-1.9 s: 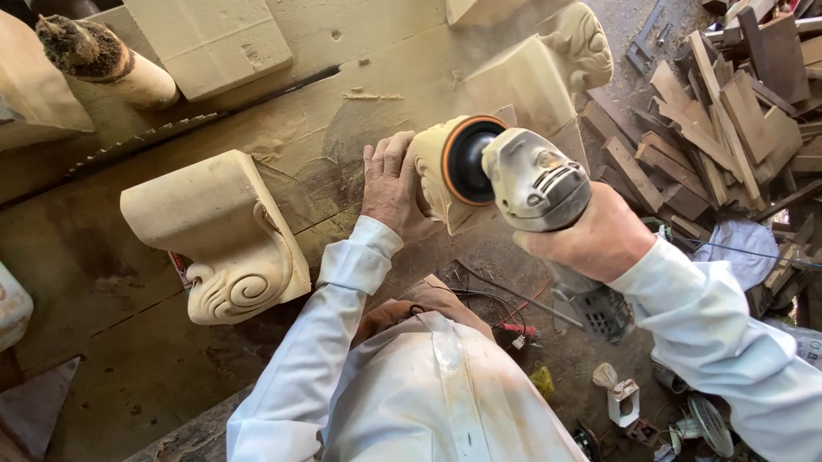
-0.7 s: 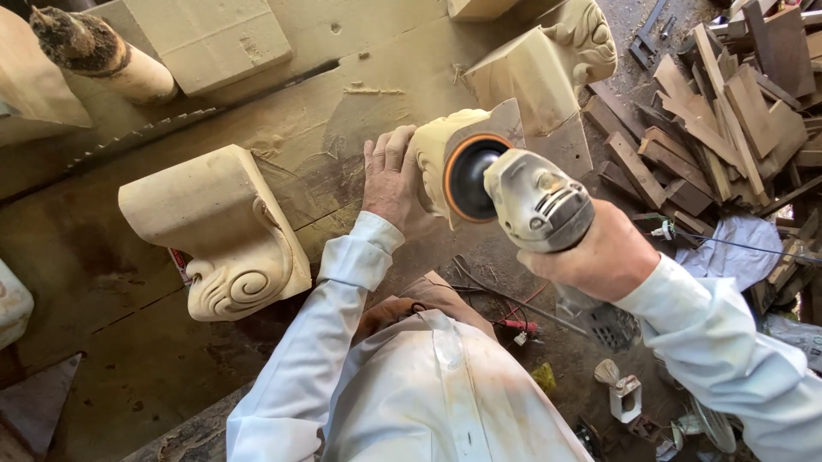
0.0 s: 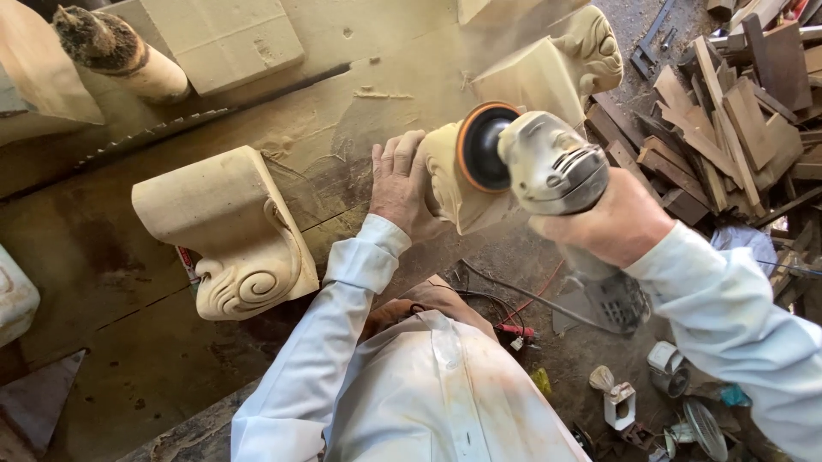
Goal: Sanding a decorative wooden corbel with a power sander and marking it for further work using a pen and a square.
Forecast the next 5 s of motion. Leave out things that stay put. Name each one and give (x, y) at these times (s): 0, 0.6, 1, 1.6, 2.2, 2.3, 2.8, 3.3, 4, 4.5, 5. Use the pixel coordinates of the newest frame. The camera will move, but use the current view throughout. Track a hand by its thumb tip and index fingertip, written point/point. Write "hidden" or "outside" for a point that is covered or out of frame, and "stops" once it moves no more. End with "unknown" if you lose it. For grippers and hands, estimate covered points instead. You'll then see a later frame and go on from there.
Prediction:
angle grinder with orange sanding disc: (561, 193) (564, 246) (577, 229) (554, 235) (552, 202) (556, 190) (552, 193) (583, 198) (688, 320) (636, 287) (598, 219)
carved wooden corbel with dark-streaked flat side: (462, 180) (471, 164) (471, 163) (466, 164) (463, 173) (462, 176) (464, 175) (471, 175) (481, 170) (481, 170) (473, 171)
left hand: (443, 217)/(431, 140) (443, 222)/(432, 140) (444, 218)/(433, 142) (441, 224)/(431, 142) (446, 224)/(432, 142) (450, 225)/(431, 143) (441, 222)/(431, 141) (442, 222)/(432, 139) (566, 445)/(603, 360) (479, 310)/(473, 258) (461, 214)/(435, 141)
right hand: (538, 231)/(540, 204) (540, 290)/(549, 256) (546, 273)/(561, 242) (530, 274)/(543, 238) (527, 250)/(536, 218) (535, 235)/(539, 205) (531, 236)/(532, 207) (554, 226)/(563, 206) (689, 320)/(655, 299) (597, 312)/(600, 284) (570, 253)/(584, 223)

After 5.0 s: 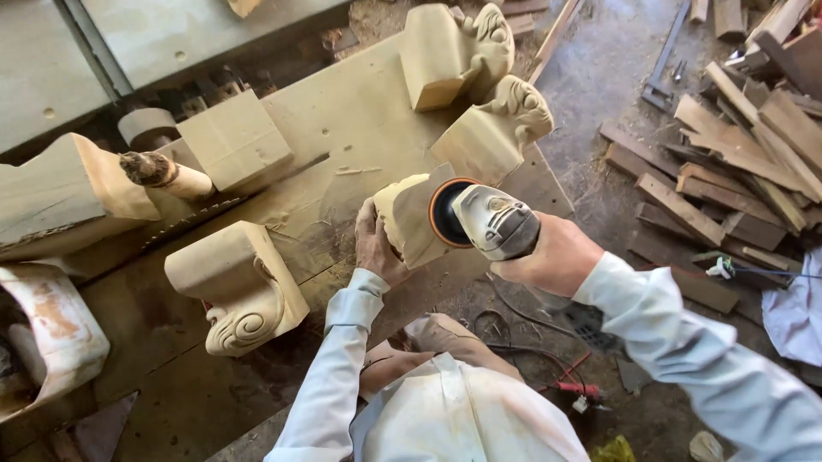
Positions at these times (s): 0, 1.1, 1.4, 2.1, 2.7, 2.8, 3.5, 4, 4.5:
angle grinder with orange sanding disc: (514, 240) (486, 248) (474, 260) (473, 255) (487, 201) (496, 193) (472, 251) (474, 259) (505, 243)
carved wooden corbel with dark-streaked flat side: (417, 216) (415, 212) (422, 208) (422, 205) (428, 225) (430, 223) (427, 200) (423, 206) (421, 210)
left hand: (428, 255)/(391, 197) (424, 253)/(394, 202) (424, 256)/(394, 202) (421, 254)/(393, 204) (410, 257)/(396, 202) (411, 257)/(395, 202) (425, 258)/(394, 197) (425, 246)/(389, 205) (417, 253)/(388, 203)
right hand: (491, 271)/(508, 245) (474, 277)/(482, 256) (462, 288)/(474, 264) (464, 280)/(466, 256) (469, 230)/(471, 210) (474, 223)/(478, 207) (463, 290)/(468, 263) (463, 291)/(483, 279) (492, 278)/(487, 255)

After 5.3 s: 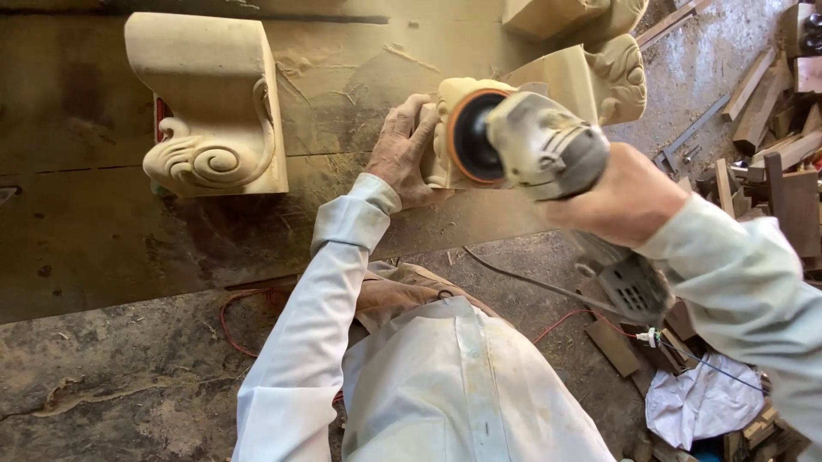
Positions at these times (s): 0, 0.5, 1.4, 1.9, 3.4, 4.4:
angle grinder with orange sanding disc: (565, 173) (693, 185) (247, 252) (61, 199) (115, 165) (115, 165)
carved wooden corbel with dark-streaked flat side: (469, 128) (494, 138) (494, 138) (477, 143) (442, 153) (397, 103)
carved wooden corbel with spiral scroll: (209, 107) (209, 107) (209, 107) (209, 107) (269, 139) (333, 230)
left hand: (448, 193)/(445, 107) (421, 173)/(425, 183) (302, 368)/(222, 299) (101, 286)/(11, 246) (313, 200)/(276, 149) (353, 301)/(319, 255)
right hand: (536, 220)/(536, 200) (684, 198)/(668, 171) (371, 318)/(372, 245) (473, 201)/(485, 88) (495, 154)/(507, 134) (433, 216)/(442, 171)

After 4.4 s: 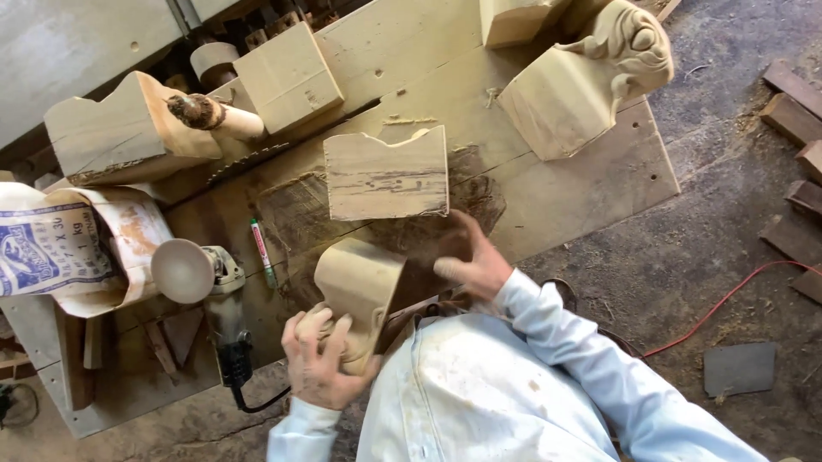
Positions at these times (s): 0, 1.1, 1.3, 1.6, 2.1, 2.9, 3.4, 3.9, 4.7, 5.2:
carved wooden corbel with dark-streaked flat side: (387, 175) (387, 175) (387, 175) (387, 175) (386, 179) (384, 179) (380, 172) (403, 164) (400, 169) (404, 171)
carved wooden corbel with spiral scroll: (353, 302) (403, 275) (396, 256) (396, 250) (394, 253) (402, 251) stops
left hand: (380, 354)/(347, 323) (401, 309)/(336, 290) (392, 284)/(329, 267) (392, 280)/(327, 261) (378, 294)/(339, 252) (352, 214)/(342, 192) (364, 183)/(338, 135) (343, 223)/(320, 162) (379, 149)/(358, 106) (375, 165)/(357, 125)
right hand: (433, 267)/(451, 211) (450, 273)/(460, 225) (443, 252)/(460, 206) (444, 247)/(452, 206) (449, 246)/(448, 209) (465, 219)/(464, 182) (428, 161)/(431, 113) (483, 116)/(449, 126) (453, 254)/(458, 199) (450, 266)/(464, 203)

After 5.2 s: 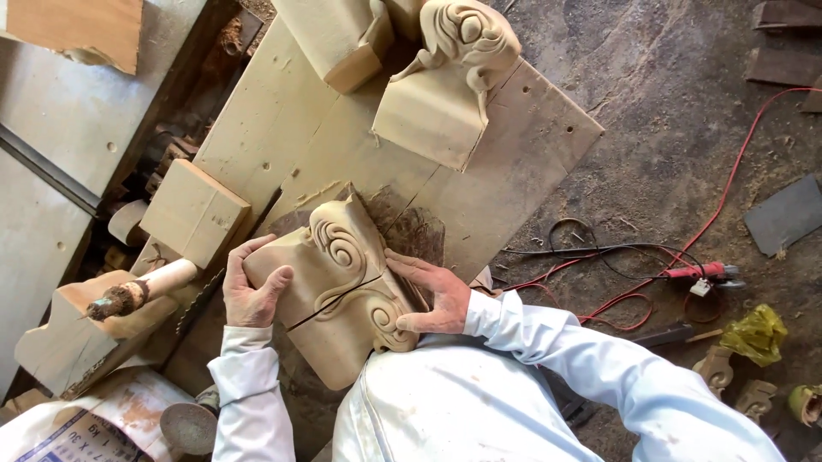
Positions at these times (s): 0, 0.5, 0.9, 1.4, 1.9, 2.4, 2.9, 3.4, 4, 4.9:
carved wooden corbel with dark-streaked flat side: (317, 261) (319, 261) (313, 264) (308, 264) (306, 264) (318, 259) (330, 251) (295, 271) (285, 284) (306, 265)
carved wooden corbel with spiral scroll: (356, 331) (355, 329) (358, 329) (358, 329) (358, 329) (358, 329) (357, 325) (335, 342) (324, 356) (301, 331)
left hand: (290, 266)/(259, 236) (293, 263)/(265, 241) (302, 275)/(238, 250) (317, 294)/(282, 285) (307, 307)/(291, 301) (290, 264)/(254, 235) (343, 244)/(306, 204) (266, 287)/(246, 259) (350, 378)/(283, 341) (259, 362)/(241, 355)
right hand: (400, 326)/(387, 258) (401, 325)/(388, 262) (400, 242)/(389, 205) (328, 210)/(305, 195) (344, 224)/(323, 203) (410, 277)/(411, 256) (403, 331)/(427, 316) (387, 315)/(394, 284) (339, 334)/(256, 254) (331, 329)/(261, 258)

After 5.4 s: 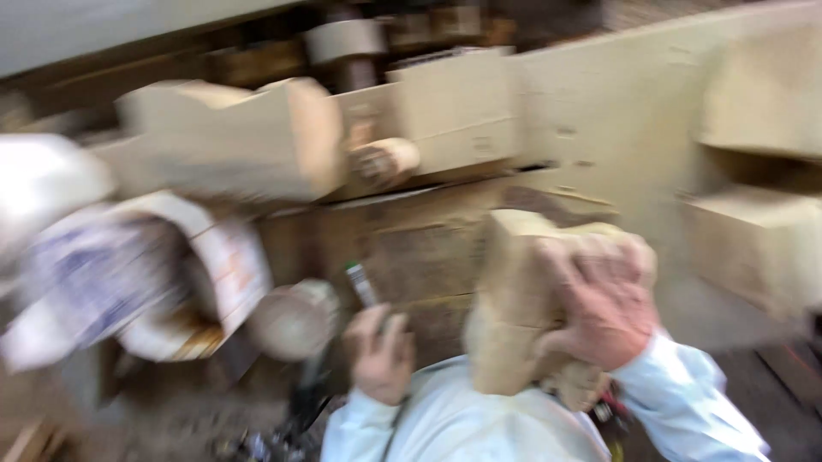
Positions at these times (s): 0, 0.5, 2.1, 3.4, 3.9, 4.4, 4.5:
carved wooden corbel with dark-streaked flat side: (539, 267) (529, 280) (593, 271) (601, 281) (567, 267) (553, 268) (558, 267)
carved wooden corbel with spiral scroll: (527, 355) (521, 352) (507, 315) stops
slim silver pen: hidden hidden (339, 315) (456, 139) (432, 247) stops
triangular metal square: (232, 358) (232, 358) (232, 358) (232, 358) (232, 358) (224, 346) (209, 365)
left hand: (404, 336)/(400, 318) (160, 394)/(154, 390) (402, 333)/(400, 331) (524, 159)/(516, 169) (425, 331)/(423, 315) (214, 372)/(195, 356) (216, 390)/(196, 384)
right hand: (533, 356)/(544, 243) (539, 366)/(546, 235) (521, 299)/(572, 252) (540, 298)/(568, 253) (518, 281)/(527, 231) (497, 263)/(537, 223) (498, 261)/(539, 222)

